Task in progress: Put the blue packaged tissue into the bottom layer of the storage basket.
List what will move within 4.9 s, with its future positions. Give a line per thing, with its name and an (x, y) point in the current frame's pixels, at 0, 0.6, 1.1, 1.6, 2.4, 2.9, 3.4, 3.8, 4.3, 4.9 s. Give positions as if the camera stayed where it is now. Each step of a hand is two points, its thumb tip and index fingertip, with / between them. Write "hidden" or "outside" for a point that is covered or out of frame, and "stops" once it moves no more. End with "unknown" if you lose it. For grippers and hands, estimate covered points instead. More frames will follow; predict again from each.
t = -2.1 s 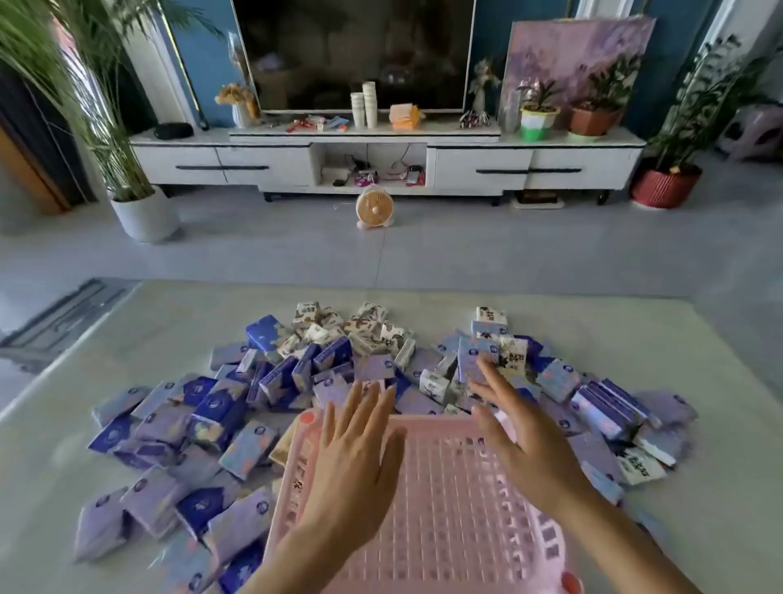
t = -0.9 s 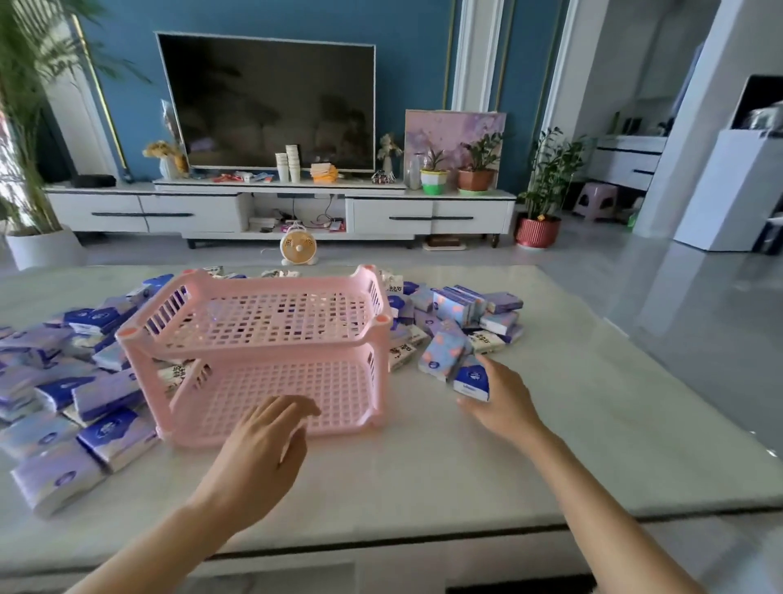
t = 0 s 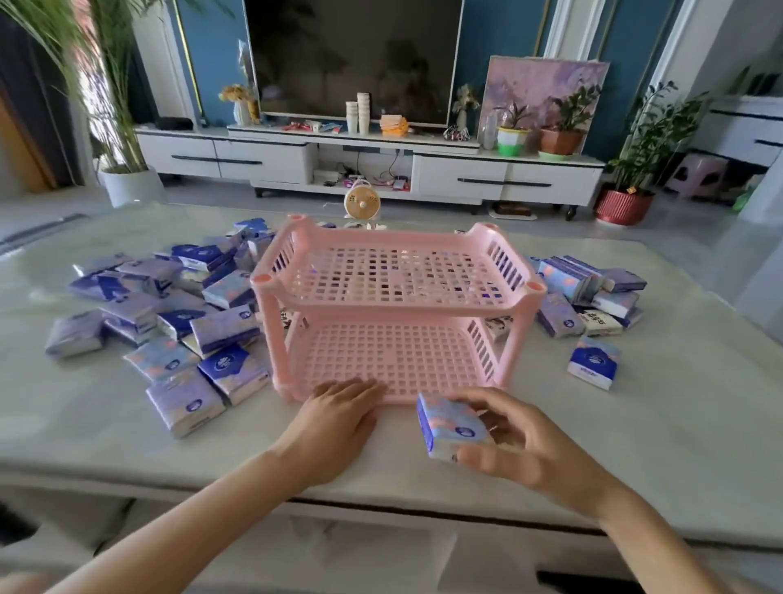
light blue floral tissue pack: (450, 426) (326, 338) (324, 336) (314, 336) (314, 336) (314, 336) (314, 336) (314, 336) (313, 339) (328, 332)
lavender tissue pack: (225, 328) (225, 328) (240, 321) (198, 334) (380, 334) (361, 335) (365, 336) (360, 332) (368, 327) (376, 317)
navy and lavender tissue pack: (235, 371) (235, 371) (235, 371) (235, 371) (235, 371) (235, 371) (235, 371) (240, 369) (248, 370) (252, 369)
left hand: (377, 413)/(388, 397) (288, 372)/(296, 357) (233, 318)/(223, 275) (214, 363)/(196, 278) (265, 370)/(259, 334) (246, 373)/(261, 324) (247, 358)/(260, 323) (223, 367)/(229, 335) (230, 371)/(240, 344) (235, 370)/(244, 344)
right hand: (462, 462)/(438, 403) (316, 351)/(328, 322) (308, 355)/(313, 314) (331, 372)/(325, 345) (382, 338)/(384, 326) (324, 369)/(345, 309) (336, 352)/(344, 317) (330, 360)/(348, 306) (313, 354)/(320, 311) (328, 341)/(328, 310)

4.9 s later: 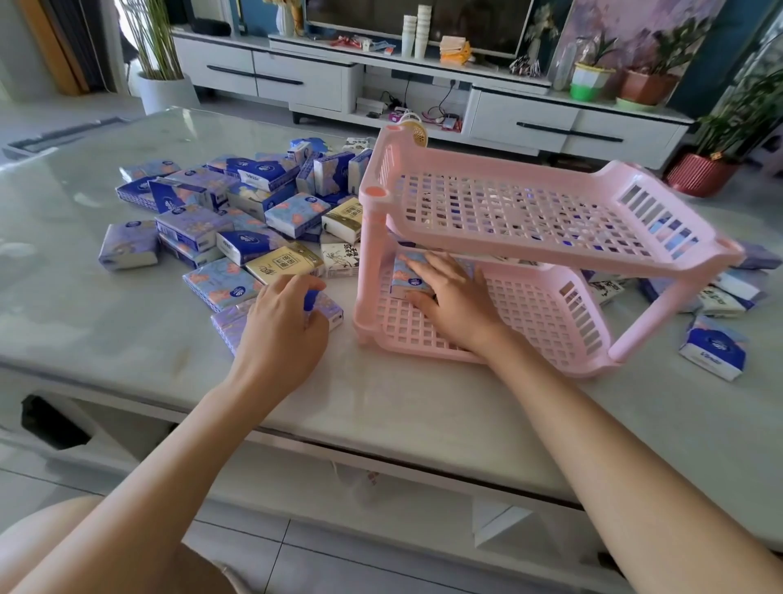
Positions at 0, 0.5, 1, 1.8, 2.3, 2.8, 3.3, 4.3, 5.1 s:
light blue floral tissue pack: (409, 276) (411, 270) (414, 271) (414, 271) (414, 271) (414, 271) (414, 271) (414, 271) (420, 264)
navy and lavender tissue pack: (321, 307) (313, 306) (305, 302) (271, 320) (532, 319) (534, 309) (554, 302) (572, 289) (549, 286)
lavender tissue pack: (232, 326) (232, 326) (232, 326) (232, 326) (232, 326) (261, 333) (467, 419) (512, 284) (491, 283)
left hand: (309, 307)/(318, 278) (300, 308)/(311, 278) (341, 328)/(303, 256) (246, 322)/(279, 288) (406, 312)/(419, 287) (301, 341)/(216, 287) (502, 474)/(441, 359) (526, 297)/(505, 249) (463, 274)/(433, 230)
right hand: (405, 286)/(406, 250) (402, 285)/(414, 239) (464, 301)/(458, 269) (391, 343)/(379, 317) (514, 328)/(493, 319) (517, 300)/(528, 284) (533, 303)/(534, 279) (557, 312)/(552, 294) (519, 304)/(529, 266)

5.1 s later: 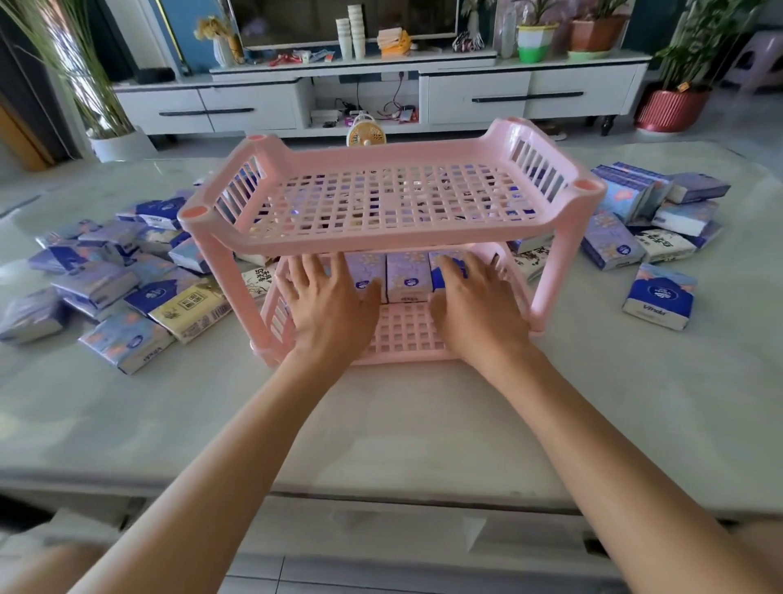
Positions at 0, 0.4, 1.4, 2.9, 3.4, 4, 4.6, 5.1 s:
light blue floral tissue pack: (333, 273) (336, 269) (318, 277) (326, 279) stops
navy and lavender tissue pack: (449, 271) (462, 272) hidden (466, 274) stops
navy and light blue floral tissue pack: (661, 295) (661, 295) (661, 295) (666, 292) (636, 329) (434, 377) (335, 323) (325, 322)
lavender tissue pack: (611, 240) (611, 240) (611, 240) (611, 240) (604, 234) (564, 388) (380, 306) (371, 317)
left hand: (373, 274)/(335, 235) (356, 293)/(348, 251) (365, 297)/(365, 250) (700, 301)/(641, 265) (660, 350)/(613, 293) (471, 407)/(427, 352) (356, 351)/(314, 337) (346, 374)/(337, 361)
right hand: (438, 294)/(444, 250) (410, 300)/(411, 265) (449, 292)/(422, 267) (701, 267)/(692, 248) (596, 252)/(624, 229) (565, 428)/(567, 381) (364, 332)/(388, 301) (353, 339)/(373, 328)

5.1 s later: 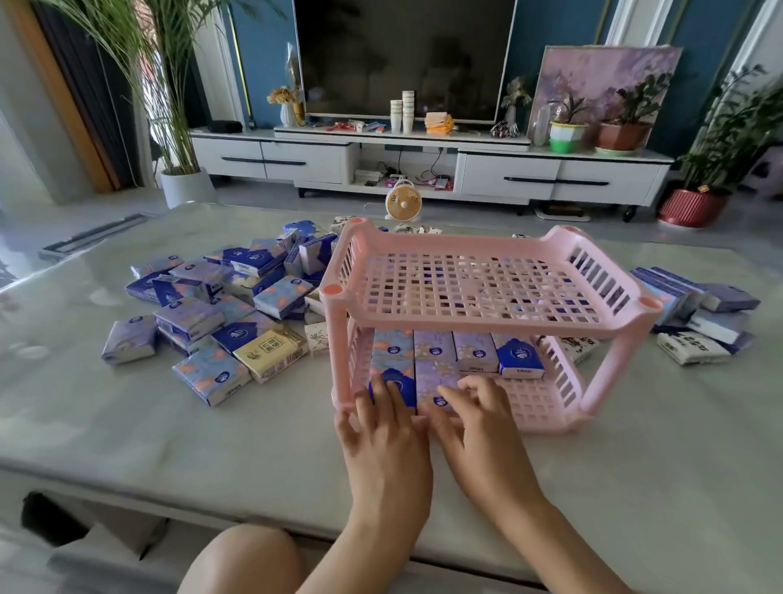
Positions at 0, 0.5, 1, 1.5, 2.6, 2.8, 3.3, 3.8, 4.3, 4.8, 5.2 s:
light blue floral tissue pack: (212, 372) (212, 372) (212, 372) (212, 372) (214, 372) (222, 369) (211, 369) (174, 478) (488, 363) (491, 384) (491, 388)
light blue floral tissue pack: (283, 296) (283, 296) (283, 296) (283, 296) (283, 296) (283, 296) (269, 301) (231, 495) (518, 387) (527, 378) (520, 370)
left hand: (411, 434)/(398, 418) (433, 436)/(393, 414) (468, 443)/(440, 392) (463, 439)/(431, 408) (227, 382)/(177, 330) (240, 381)/(196, 330) (230, 384)/(173, 321) (194, 505)/(176, 415) (522, 390)/(498, 332) (503, 399)/(502, 345) (498, 399)/(506, 360)
right hand: (424, 403)/(435, 393) (442, 411)/(439, 395) (496, 390)/(502, 375) (485, 375)/(499, 349) (241, 377)/(248, 337) (260, 326)/(276, 298) (248, 318)/(273, 280) (161, 560)/(209, 446) (497, 420)/(511, 361) (508, 390)/(503, 344) (508, 389)/(496, 355)

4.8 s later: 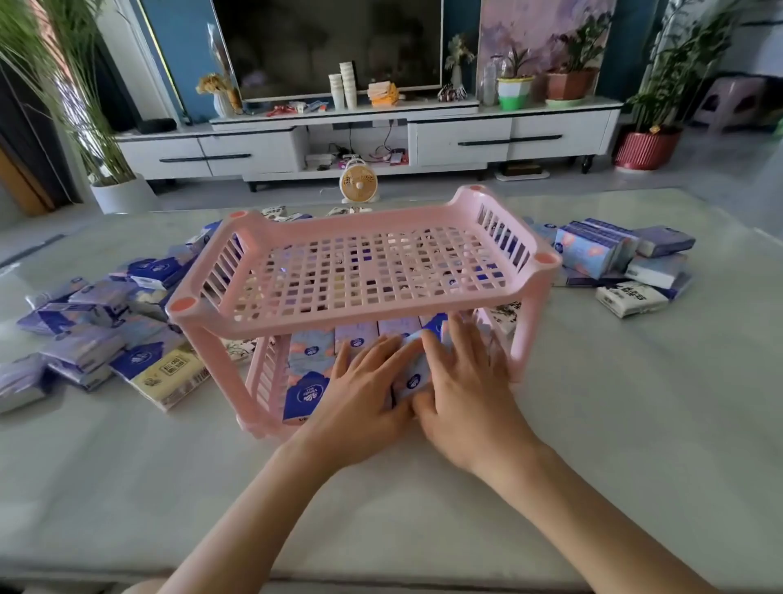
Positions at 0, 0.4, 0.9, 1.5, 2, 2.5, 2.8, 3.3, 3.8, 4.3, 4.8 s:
light blue floral tissue pack: (450, 361) (446, 353) (441, 344) (442, 350) (439, 353) (435, 356) (440, 359) (448, 363) (456, 367) stops
white tissue pack with black print: (219, 350) (219, 350) (219, 350) (219, 350) (219, 350) (219, 350) (219, 350) (219, 350) (219, 350) (219, 350) (268, 335)
left hand: (420, 390)/(423, 328) (414, 392)/(431, 344) (418, 390)/(427, 340) (413, 394)/(426, 344) (421, 391)/(425, 345) (339, 359)/(305, 328) (345, 366)/(312, 345) (361, 363)/(326, 331) (310, 449)/(340, 427) (105, 398)/(107, 372) (156, 393)/(167, 350)
right hand: (422, 381)/(426, 327) (425, 379)/(420, 340) (441, 358)/(438, 328) (431, 351)/(442, 355) (409, 378)/(434, 331) (418, 377)/(435, 366) (423, 334)/(430, 314) (404, 339)/(430, 310) (369, 429)/(378, 392) (129, 472)/(91, 394) (209, 349)/(221, 324)

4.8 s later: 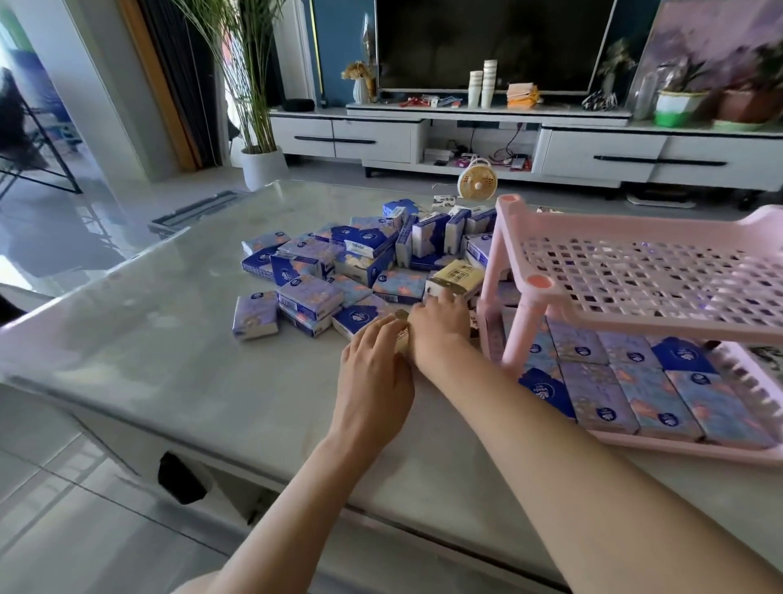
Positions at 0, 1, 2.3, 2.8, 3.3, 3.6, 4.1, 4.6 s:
white tissue pack with black print: (470, 322) (539, 340) (508, 330) (497, 335) stops
pale yellow tissue pack: (399, 333) (358, 367) stops
white tissue pack with dark print: (780, 361) (780, 361) (780, 361) (780, 361) (780, 361) outside outside outside
left hand: (394, 355)/(404, 317) (466, 345)/(466, 315) (500, 353)/(522, 326) (484, 357)/(484, 323) outside outside/(773, 378) outside/(753, 351) outside
right hand: (418, 324)/(423, 301) (542, 315)/(534, 326) (489, 338)/(496, 300) (687, 409)/(672, 387) outside outside outside outside

